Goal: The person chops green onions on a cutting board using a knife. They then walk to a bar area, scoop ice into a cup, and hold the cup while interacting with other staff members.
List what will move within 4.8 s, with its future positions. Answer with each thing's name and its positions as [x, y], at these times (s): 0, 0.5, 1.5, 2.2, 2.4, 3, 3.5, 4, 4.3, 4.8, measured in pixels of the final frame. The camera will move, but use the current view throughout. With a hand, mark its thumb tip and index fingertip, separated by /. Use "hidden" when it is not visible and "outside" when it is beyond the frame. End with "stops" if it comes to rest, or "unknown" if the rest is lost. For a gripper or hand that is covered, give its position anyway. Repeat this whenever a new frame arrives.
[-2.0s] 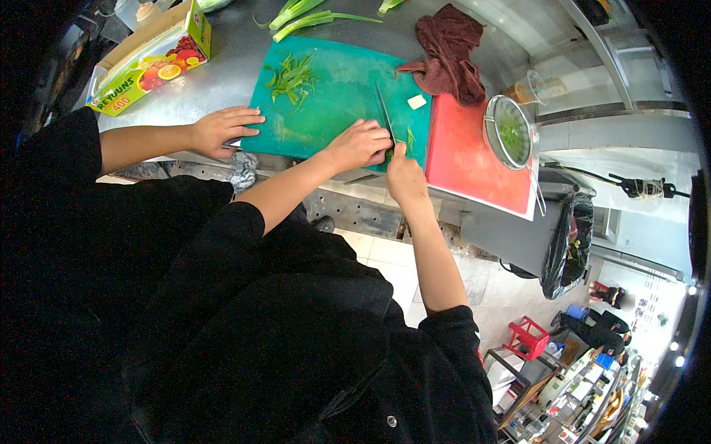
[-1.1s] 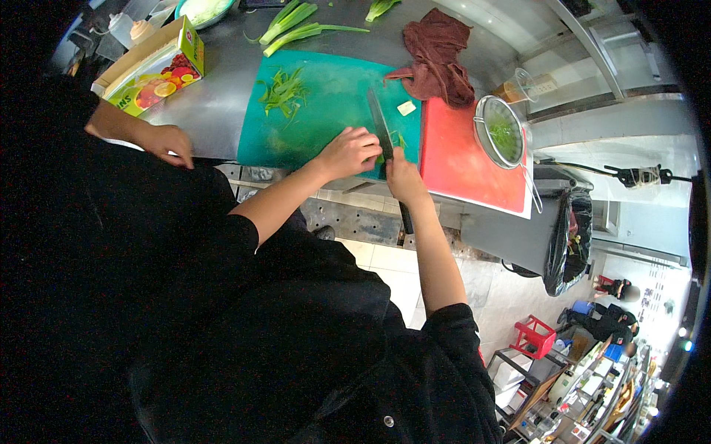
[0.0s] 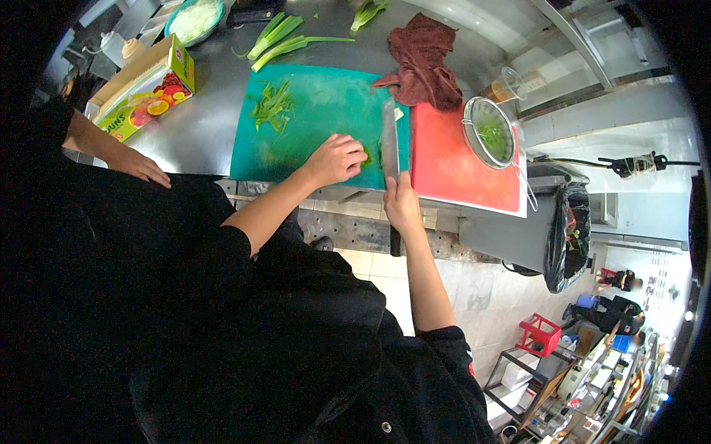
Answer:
long kitchen knife with black handle: [391, 164] [406, 155] [661, 260] [639, 219] [634, 211] [640, 191] [640, 229] [634, 278] [626, 313] [586, 239]
right hand: [389, 180]/[396, 182] [402, 173]/[410, 176] [616, 210]/[618, 204] [639, 225]/[644, 217] [651, 224]/[658, 217] [646, 222]/[651, 215] [649, 245]/[652, 233] [611, 265]/[625, 259] [603, 249]/[607, 242] [585, 246]/[581, 239]

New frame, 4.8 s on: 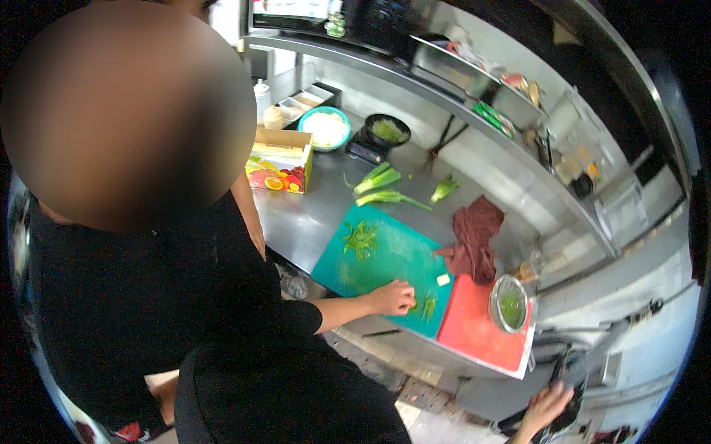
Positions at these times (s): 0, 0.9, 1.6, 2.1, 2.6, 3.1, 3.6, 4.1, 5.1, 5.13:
long kitchen knife with black handle: [569, 383] [520, 337] [512, 324] [572, 308] [569, 296] [578, 306] [469, 322] [430, 322] [462, 317] [465, 315]
right hand: [567, 387]/[566, 384] [514, 336]/[513, 333] [496, 322]/[495, 320] [563, 305]/[563, 302] [564, 302]/[564, 302] [568, 310]/[565, 312] [464, 332]/[467, 331] [427, 328]/[431, 331] [451, 326]/[452, 331] [452, 324]/[453, 329]

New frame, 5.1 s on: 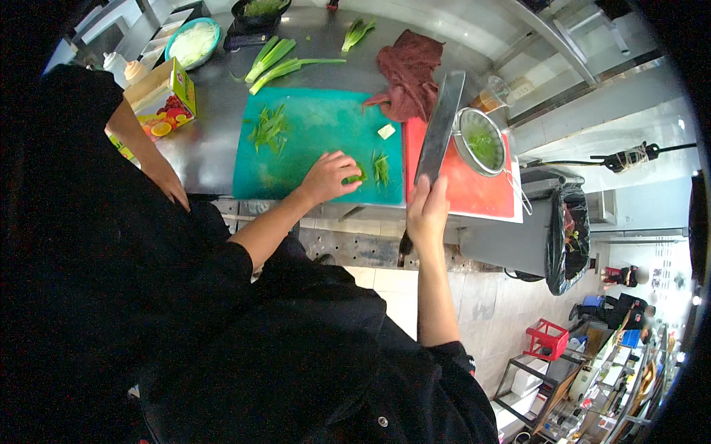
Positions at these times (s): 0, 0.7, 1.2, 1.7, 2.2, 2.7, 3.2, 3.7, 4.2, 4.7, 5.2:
long kitchen knife with black handle: [428, 164] [401, 170] [393, 187] [402, 183] [373, 174] [368, 174] [365, 162] [366, 161] [410, 162] [384, 171] [371, 179]
right hand: [416, 180]/[420, 185] [395, 182]/[400, 187] [390, 196]/[392, 183] [401, 192]/[413, 167] [385, 208]/[379, 167] [378, 207]/[375, 168] [375, 199]/[372, 162] [375, 192]/[372, 156] [406, 179]/[421, 146] [390, 194]/[389, 158] [382, 208]/[374, 170]

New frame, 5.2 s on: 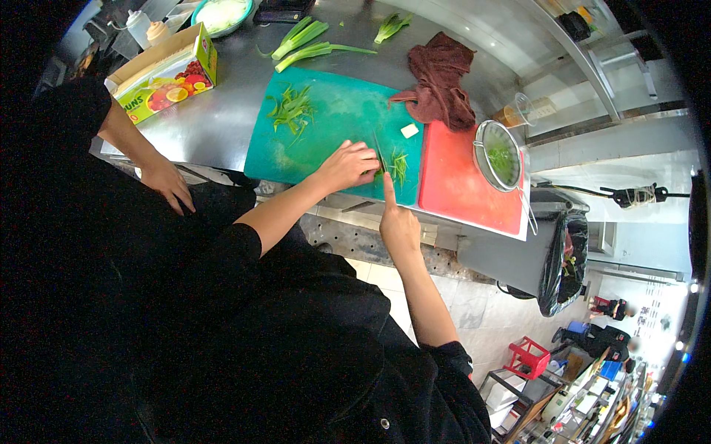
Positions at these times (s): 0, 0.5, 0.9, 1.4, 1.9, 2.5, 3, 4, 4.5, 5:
long kitchen knife with black handle: [387, 180] [387, 179] [388, 177] [384, 165] [433, 171] [431, 176] [429, 165] [404, 170] [407, 181] [425, 174]
right hand: [392, 210]/[391, 171] [391, 209]/[390, 169] [391, 209]/[390, 170] [389, 201]/[388, 163] [427, 180]/[454, 158] [428, 183]/[447, 163] [425, 179]/[443, 148] [405, 201]/[411, 167] [403, 191]/[417, 169] [426, 174]/[434, 160]

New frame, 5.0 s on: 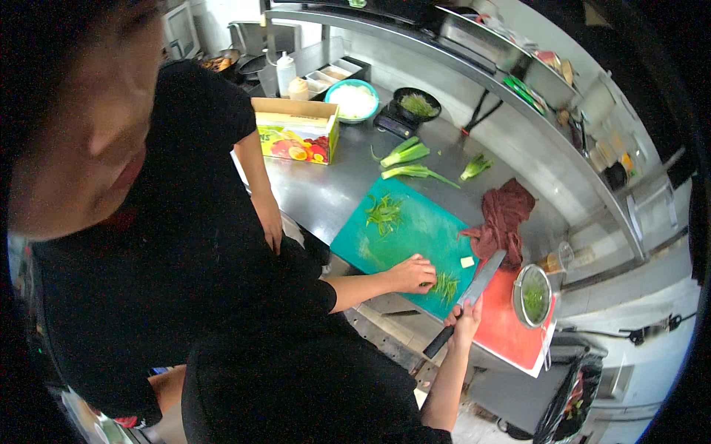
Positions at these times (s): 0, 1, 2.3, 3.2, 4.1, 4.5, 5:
long kitchen knife with black handle: [468, 300] [482, 299] [439, 304] [463, 309] [434, 293] [436, 305] [437, 295]
right hand: [469, 300]/[479, 290] [486, 299]/[476, 300] [435, 313]/[441, 314] [455, 314]/[455, 320] [430, 309]/[434, 307] [431, 321]/[436, 318] [434, 311]/[438, 308]

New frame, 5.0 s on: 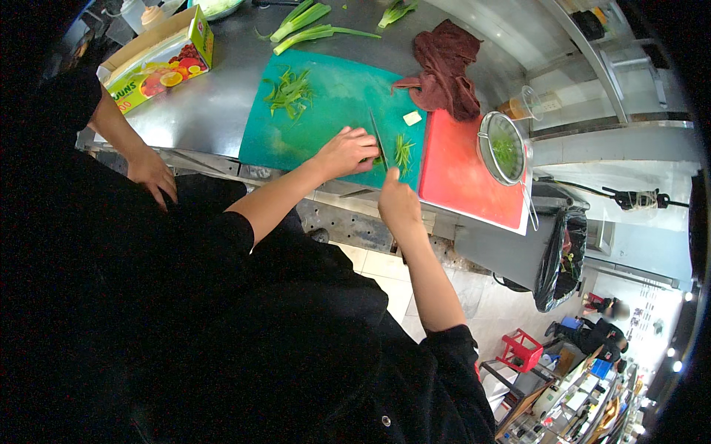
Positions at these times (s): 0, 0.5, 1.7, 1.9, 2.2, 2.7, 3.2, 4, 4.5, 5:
long kitchen knife with black handle: [388, 166] [386, 159] [383, 155] [390, 174] [383, 154] [390, 174] [384, 162] [406, 163] [385, 166] [378, 157]
right hand: [389, 186]/[394, 181] [390, 181]/[394, 176] [388, 180]/[391, 174] [396, 190]/[399, 184] [389, 177]/[392, 173] [394, 187]/[397, 181] [393, 182]/[393, 175] [402, 177]/[409, 173] [386, 190]/[390, 183] [382, 182]/[386, 179]

